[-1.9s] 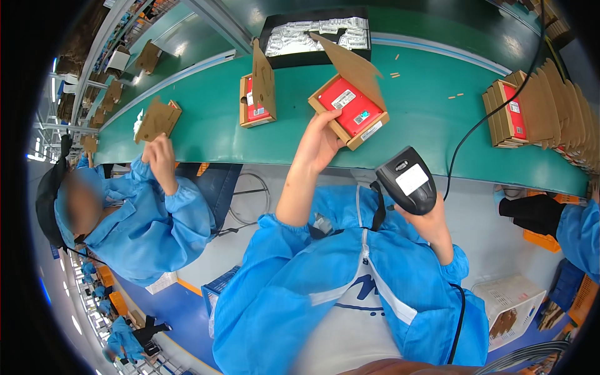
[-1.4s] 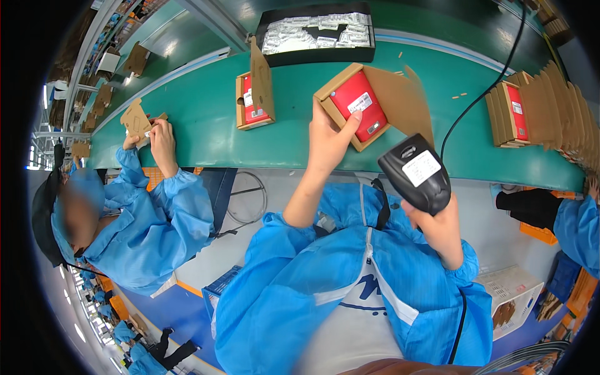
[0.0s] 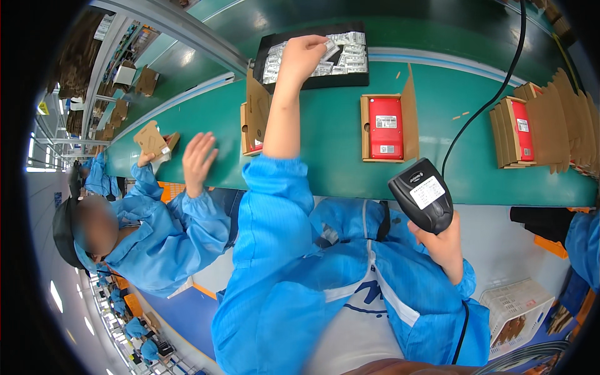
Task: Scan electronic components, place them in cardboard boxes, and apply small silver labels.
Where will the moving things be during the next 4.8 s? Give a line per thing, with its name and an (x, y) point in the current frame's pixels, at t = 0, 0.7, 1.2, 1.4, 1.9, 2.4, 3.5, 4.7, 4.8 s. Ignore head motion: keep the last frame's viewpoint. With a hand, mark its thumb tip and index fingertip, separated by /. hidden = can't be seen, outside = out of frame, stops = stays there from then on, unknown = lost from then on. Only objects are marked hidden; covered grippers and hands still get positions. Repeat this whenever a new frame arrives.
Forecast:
black barcode scanner: (422, 194) (420, 213) (442, 221) (435, 221) (450, 240) (499, 346) (412, 223) (424, 199) (425, 201)
cardboard box with red component: (385, 128) (385, 128) (391, 128) (375, 118) (259, 125) stops
cardboard box with red component: (517, 130) (517, 130) (517, 130) (517, 130) (517, 130) (508, 119) (353, 141) (378, 132) (382, 131)
small silver label: (329, 49) (394, 139) (398, 126) hidden hidden hidden hidden hidden hidden
left hand: (329, 49)/(331, 44) (381, 135)/(385, 128) (397, 152)/(389, 105) (388, 149)/(373, 110) (376, 149)/(371, 130) (503, 110)/(486, 83) (345, 133)/(341, 121) (376, 134)/(349, 106) (378, 132)/(353, 105)
right hand: (407, 229)/(413, 209) (400, 249)/(408, 224) (421, 250)/(431, 231) (419, 249)/(430, 223) (428, 274)/(454, 242) (470, 348)/(476, 336) (396, 249)/(408, 225) (406, 232)/(411, 221) (407, 234)/(412, 221)

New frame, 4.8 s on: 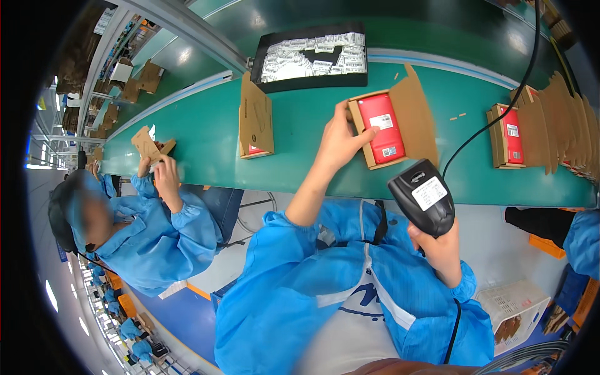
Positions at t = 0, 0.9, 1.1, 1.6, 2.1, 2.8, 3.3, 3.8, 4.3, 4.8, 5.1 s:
black barcode scanner: (423, 197) (418, 198) (421, 187) (431, 199) (434, 214) (439, 219) (434, 217) (439, 248) (415, 212) (400, 227) (409, 200)
cardboard box with red component: (380, 128) (395, 128) (395, 128) (395, 128) (397, 126) (215, 209) (238, 114) stops
cardboard box with red component: (507, 136) (507, 136) (507, 136) (507, 136) (507, 136) (507, 136) (507, 136) (450, 115) (358, 127) (352, 122) (348, 127)
small silver label: hidden hidden (346, 55) (396, 120) (395, 124) hidden hidden hidden hidden hidden hidden
left hand: (376, 130)/(350, 103) (324, 54)/(325, 52) (338, 51)/(343, 43) (388, 121)/(395, 110) (389, 127)/(384, 95) (258, 208)/(244, 203) (204, 186)/(189, 173) (442, 107)/(425, 92) (338, 121)/(346, 117) (353, 125)/(334, 109) (353, 137)/(328, 118)
right hand: (405, 230)/(410, 217) (404, 235)/(409, 215) (403, 222)/(405, 207) (408, 232)/(412, 216) (415, 248)/(424, 226) (417, 248)/(424, 230) (412, 247)/(419, 228) (423, 272)/(439, 251) (396, 242)/(401, 227) (387, 256)/(402, 227) (391, 236)/(395, 218)

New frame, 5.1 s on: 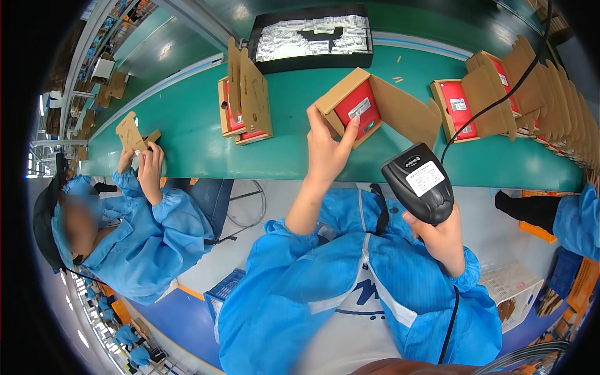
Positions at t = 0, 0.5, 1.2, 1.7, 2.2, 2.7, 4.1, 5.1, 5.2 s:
black barcode scanner: (418, 183) (418, 192) (424, 177) (422, 182) (440, 191) (426, 193) (430, 184) (424, 94) (440, 89)
cardboard box with red component: (352, 109) (392, 104) (392, 104) (392, 104) (392, 104) (286, 104) (272, 104) stops
cardboard box with red component: (457, 110) (457, 110) (457, 110) (457, 110) (457, 110) (457, 110) (387, 120) (393, 127) (393, 127)
small silver label: hidden hidden (358, 42) (395, 112) (389, 105) hidden hidden (270, 107) (270, 107)
left hand: (356, 120)/(330, 101) (353, 56)/(336, 68) (343, 46)/(343, 44) (379, 110)/(379, 105) (389, 145)/(387, 102) (294, 135)/(268, 112) (368, 117)/(346, 99) (386, 136)/(383, 118) (364, 82)/(365, 72)
right hand: (402, 221)/(405, 202) (404, 227)/(414, 197) (410, 211)/(419, 185) (407, 216)/(419, 185) (423, 220)/(435, 195) (413, 223)/(426, 187) (422, 218)/(435, 181) (415, 108)/(430, 118) (438, 118)/(445, 104)

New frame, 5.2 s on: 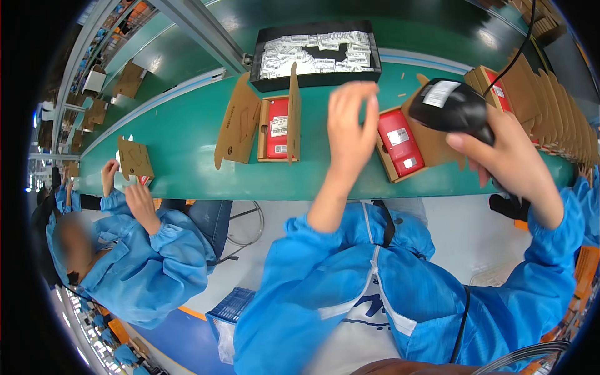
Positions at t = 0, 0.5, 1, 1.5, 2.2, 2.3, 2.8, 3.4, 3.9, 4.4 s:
black barcode scanner: (452, 110) (487, 151) (472, 142) (452, 178) (467, 198) (467, 201) (472, 203) (473, 214) (436, 205) (438, 192)
cardboard box with red component: (400, 142) (400, 142) (400, 142) (400, 142) (390, 121) (373, 119) (316, 136) stops
cardboard box with red component: (491, 89) (491, 89) (491, 89) (491, 89) (491, 89) (491, 89) (491, 89) (465, 81) (389, 117) (393, 126)
small silver label: hidden hidden (383, 54) (419, 134) hidden hidden hidden hidden (340, 156) (340, 156)
left hand: (374, 101)/(375, 91) (339, 66)/(328, 62) (370, 55)/(365, 50) (396, 131)/(395, 126) (412, 147)/(401, 111) (387, 147)/(381, 113) (380, 202)/(368, 182) (452, 69)/(450, 69) (375, 118)/(378, 111) (391, 132)/(373, 116)
right hand: (453, 138)/(455, 123) (488, 185)/(485, 161) (471, 182)/(465, 159) (447, 218)/(450, 180) (458, 228)/(460, 217) (457, 229)/(460, 215) (459, 232)/(465, 212) (458, 239)/(465, 220) (423, 233)/(430, 210) (427, 223)/(434, 203)

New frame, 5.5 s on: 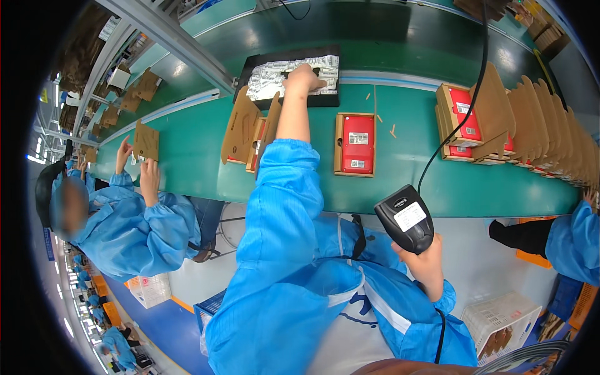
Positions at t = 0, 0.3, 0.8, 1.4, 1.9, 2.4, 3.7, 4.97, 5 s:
black barcode scanner: (405, 218) (404, 217) (393, 209) (425, 225) (406, 225) (381, 224) (388, 227) (391, 204) (395, 202)
cardboard box with red component: (356, 143) (356, 143) (356, 143) (362, 140) (317, 145) (255, 133) (249, 135) stops
cardboard box with red component: (460, 113) (460, 113) (460, 113) (460, 113) (460, 113) (460, 113) (345, 131) (328, 152) (328, 152)
small silver label: hidden (324, 64) (374, 131) (364, 136) hidden hidden hidden hidden hidden
left hand: (322, 85)/(310, 77) (324, 70)/(321, 65) (360, 134)/(365, 122) (358, 142)/(353, 110) (320, 183)/(313, 161) (269, 169)/(247, 148) (346, 130)/(341, 119) (324, 83)/(313, 77) (321, 84)/(312, 80)
right hand: (390, 249)/(397, 231) (390, 247)/(398, 225) (374, 239)/(396, 204) (405, 245)/(413, 239) (386, 250)/(406, 223) (369, 251)/(387, 216) (373, 254)/(388, 224) (375, 232)/(386, 214) (376, 232)/(387, 214)

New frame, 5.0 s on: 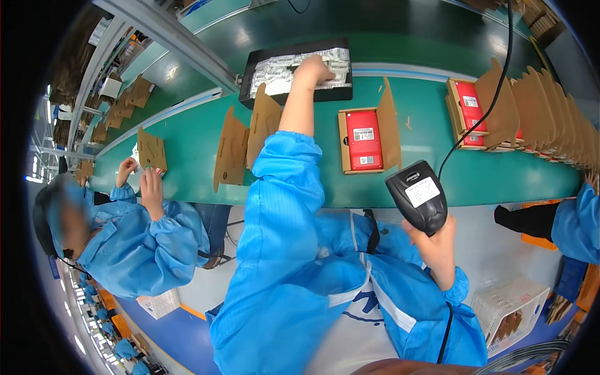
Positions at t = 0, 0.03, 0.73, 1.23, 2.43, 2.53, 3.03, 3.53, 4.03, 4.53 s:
black barcode scanner: (417, 196) (422, 194) (411, 182) (424, 209) (456, 217) (459, 211) (426, 198) (424, 179) (415, 196) (429, 204)
cardboard box with red component: (468, 106) (468, 106) (468, 106) (468, 106) (469, 106) (462, 108) (401, 122) (397, 132) (393, 139) (394, 141)
small silver label: hidden hidden (374, 112) (374, 137) hidden hidden hidden (305, 133) (305, 133) hidden
left hand: (338, 76)/(325, 70) (334, 76)/(325, 72) (365, 104)/(373, 97) (369, 130)/(375, 115) (460, 100)/(437, 87) (452, 101)/(437, 95) (384, 118)/(391, 116) (394, 135)/(378, 119) (388, 137)/(356, 106) (332, 77)/(322, 64)
right hand: (404, 225)/(413, 207) (404, 225)/(414, 206) (393, 213)/(403, 193) (408, 237)/(418, 219) (440, 238)/(450, 221) (443, 229)/(451, 218) (410, 222)/(417, 210) (410, 204)/(421, 192) (402, 225)/(411, 210) (413, 240)/(421, 218)

